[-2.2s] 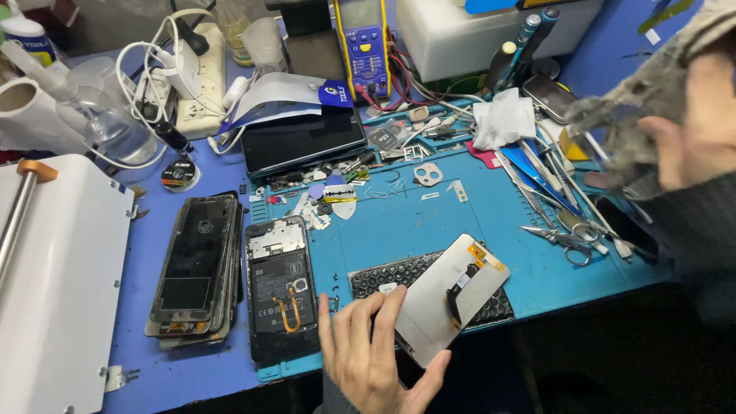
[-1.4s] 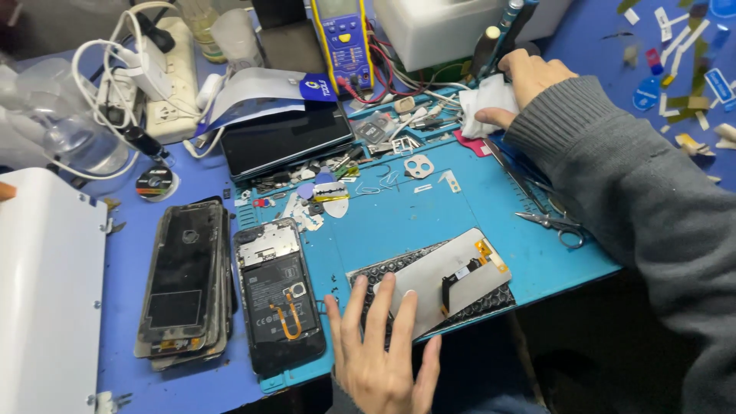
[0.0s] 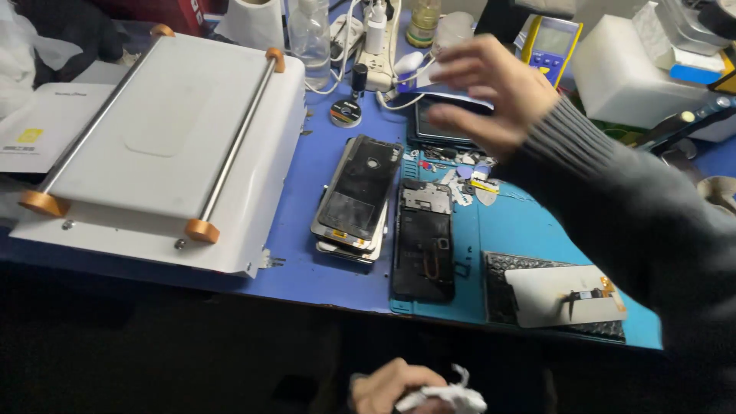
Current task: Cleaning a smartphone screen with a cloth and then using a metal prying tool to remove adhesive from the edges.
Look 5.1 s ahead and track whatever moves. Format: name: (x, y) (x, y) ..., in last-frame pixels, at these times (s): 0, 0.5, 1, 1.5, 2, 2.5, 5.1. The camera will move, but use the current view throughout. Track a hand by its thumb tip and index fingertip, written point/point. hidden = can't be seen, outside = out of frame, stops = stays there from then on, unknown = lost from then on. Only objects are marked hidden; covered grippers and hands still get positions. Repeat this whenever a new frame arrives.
white cleaning wipe: (449, 397) (440, 377) (415, 385) (487, 377) (539, 394) (662, 351) (443, 382)
clear spray bottle: (311, 40) (391, 181) (466, 313) outside outside outside (302, 47)
left hand: (438, 384)/(444, 387) (434, 369)/(430, 380) (411, 373)/(415, 373) (479, 371)/(475, 356) (523, 384)/(524, 386) (639, 335)/(636, 349) (430, 362)/(426, 368)

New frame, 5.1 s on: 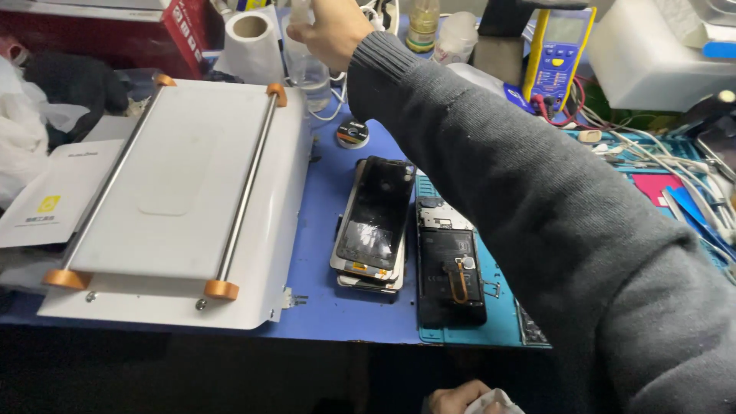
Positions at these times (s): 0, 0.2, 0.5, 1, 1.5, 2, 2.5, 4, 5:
phone display panel with flex cable: (607, 306) (607, 306) (607, 306) (607, 306) (607, 306) (607, 306) (607, 306) (606, 305) (633, 295)
white cleaning wipe: (495, 404) (495, 413) (486, 412) (472, 386) (530, 406) outside outside outside outside
left hand: (478, 383)/(474, 389) (488, 396)/(485, 399) (478, 399)/(472, 394) (458, 364)/(449, 359) (518, 381)/(508, 376) (556, 394)/(554, 391) outside/(639, 410) (639, 311)/(643, 318) (693, 309)/(726, 308)

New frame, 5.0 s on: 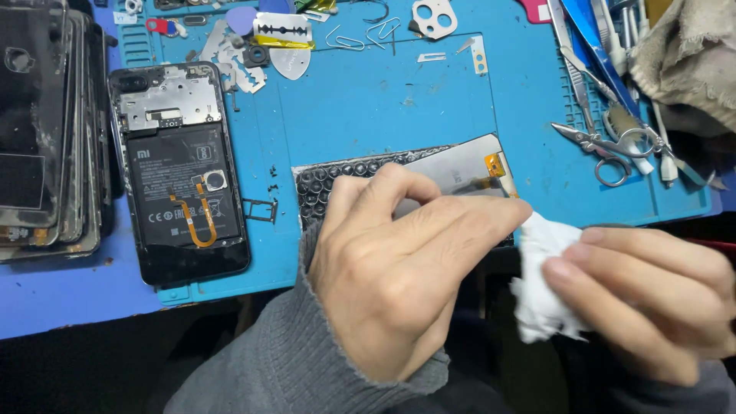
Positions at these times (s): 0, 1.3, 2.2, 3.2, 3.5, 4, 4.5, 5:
phone display panel with flex cable: (443, 182) (433, 203) (418, 211) (396, 217) (395, 217) (385, 218) (384, 220) (380, 222)
white cleaning wipe: (545, 279) (491, 182) (480, 190) (451, 227) (447, 221) (427, 247) (426, 248) (415, 245)
left hand: (454, 229)/(519, 211) (407, 265)/(378, 195) (410, 263)/(374, 183) (411, 265)/(367, 183) (411, 266)/(365, 186) (410, 268)/(365, 188) (407, 267)/(365, 187) (398, 264)/(366, 189)
right hand: (555, 292)/(551, 269) (503, 203)/(475, 172) (484, 233)/(448, 174) (464, 249)/(417, 207) (478, 261)/(418, 205) (446, 272)/(396, 232) (443, 278)/(395, 233) (427, 274)/(382, 230)

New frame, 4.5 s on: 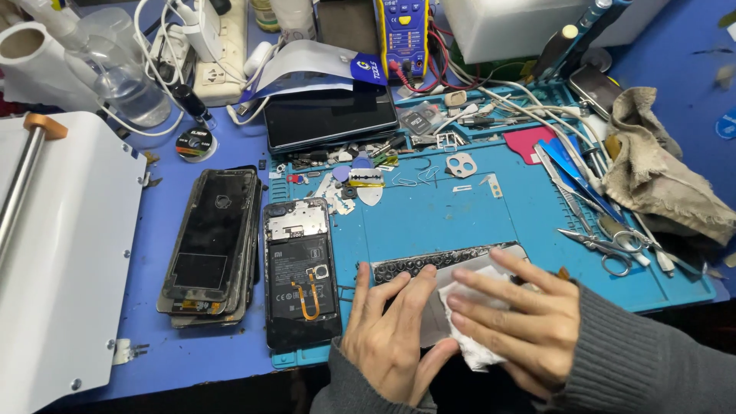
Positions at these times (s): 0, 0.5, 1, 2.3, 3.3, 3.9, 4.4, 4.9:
phone display panel with flex cable: (437, 305) (434, 307) (439, 305) (441, 291) (433, 295) (468, 267) (474, 274) (431, 295)
white cleaning wipe: (476, 316) (468, 315) (474, 283) (478, 271) (467, 275) (440, 307) (442, 296) (464, 289)
left hand: (462, 337)/(429, 273) (454, 336)/(430, 274) (463, 340)/(429, 271) (456, 325)/(408, 259) (435, 326)/(401, 272) (428, 337)/(399, 271) (423, 336)/(397, 268) (437, 334)/(399, 270)
right hand: (492, 340)/(452, 306) (479, 338)/(442, 304) (495, 308)/(448, 273) (497, 300)/(457, 261) (480, 315)/(440, 278) (455, 326)/(418, 299) (447, 318)/(414, 295) (475, 317)/(439, 298)

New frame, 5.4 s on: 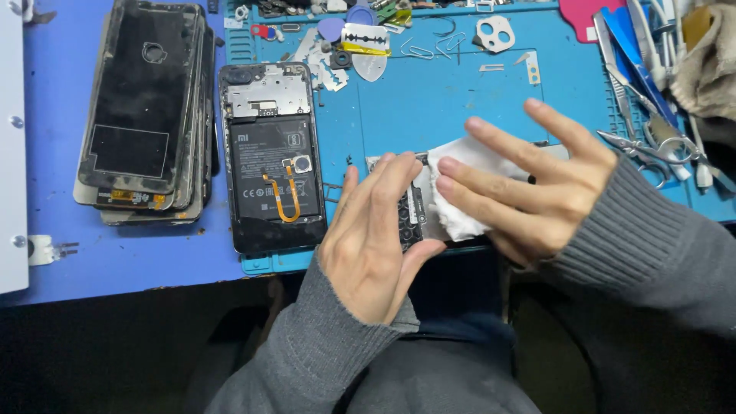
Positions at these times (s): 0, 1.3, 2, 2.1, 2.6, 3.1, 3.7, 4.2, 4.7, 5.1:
phone display panel with flex cable: (430, 201) (511, 163) (508, 176) (449, 198) (453, 198) (522, 164) (458, 198) (466, 194) (478, 193) (497, 187)
white cleaning wipe: (469, 187) (448, 183) (450, 217) (497, 170) (506, 187) (493, 212) (501, 216) (515, 206) (523, 207) (559, 180)
left hand: (440, 243)/(411, 162) (443, 243)/(380, 148) (431, 245)/(390, 150) (445, 241)/(400, 151) (457, 254)/(427, 178) (435, 259)/(429, 177) (437, 259)/(427, 178) (437, 262)/(428, 178) (473, 232)/(436, 174) (468, 226)/(441, 162)
right hand: (472, 220)/(434, 191) (454, 213)/(422, 171) (469, 229)/(432, 203) (495, 213)/(454, 187) (497, 231)/(467, 196) (505, 251)/(462, 207) (519, 240)/(482, 193) (534, 225)/(499, 187) (539, 230)/(509, 186) (551, 230)/(521, 187)

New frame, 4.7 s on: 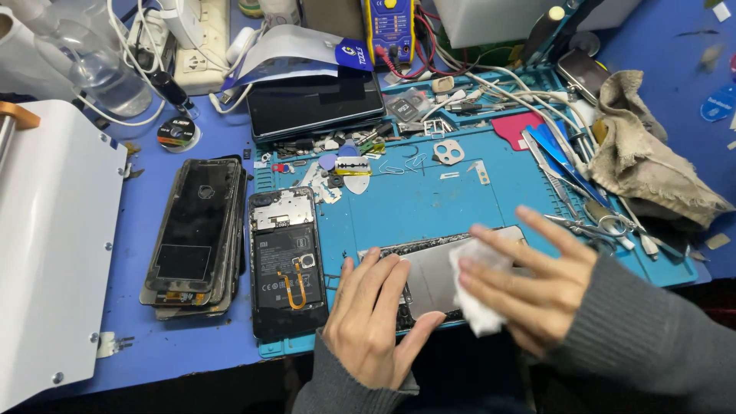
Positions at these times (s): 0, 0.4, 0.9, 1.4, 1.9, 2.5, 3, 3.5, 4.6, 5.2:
phone display panel with flex cable: (442, 276) (458, 270) (449, 273) (433, 296) (476, 252) (439, 275) (447, 274) (439, 276) (467, 261) (469, 248)
white cleaning wipe: (481, 285) (508, 260) (489, 238) (446, 250) (445, 281) (482, 253) (492, 246) (475, 274) (524, 278) (465, 294)
left hand: (441, 309)/(405, 264) (438, 304)/(407, 255) (437, 305)/(401, 247) (438, 309)/(381, 237) (427, 313)/(390, 245) (436, 306)/(393, 246) (435, 304)/(393, 248) (435, 302)/(396, 247) (443, 309)/(416, 261) (443, 309)/(418, 261)
right hand: (499, 303)/(464, 269) (514, 303)/(479, 268) (496, 287)/(461, 248) (444, 283)/(416, 254) (457, 307)/(427, 269) (499, 305)/(459, 261) (497, 298)/(463, 253) (486, 288)/(456, 266) (546, 320)/(498, 273) (499, 312)/(456, 276)

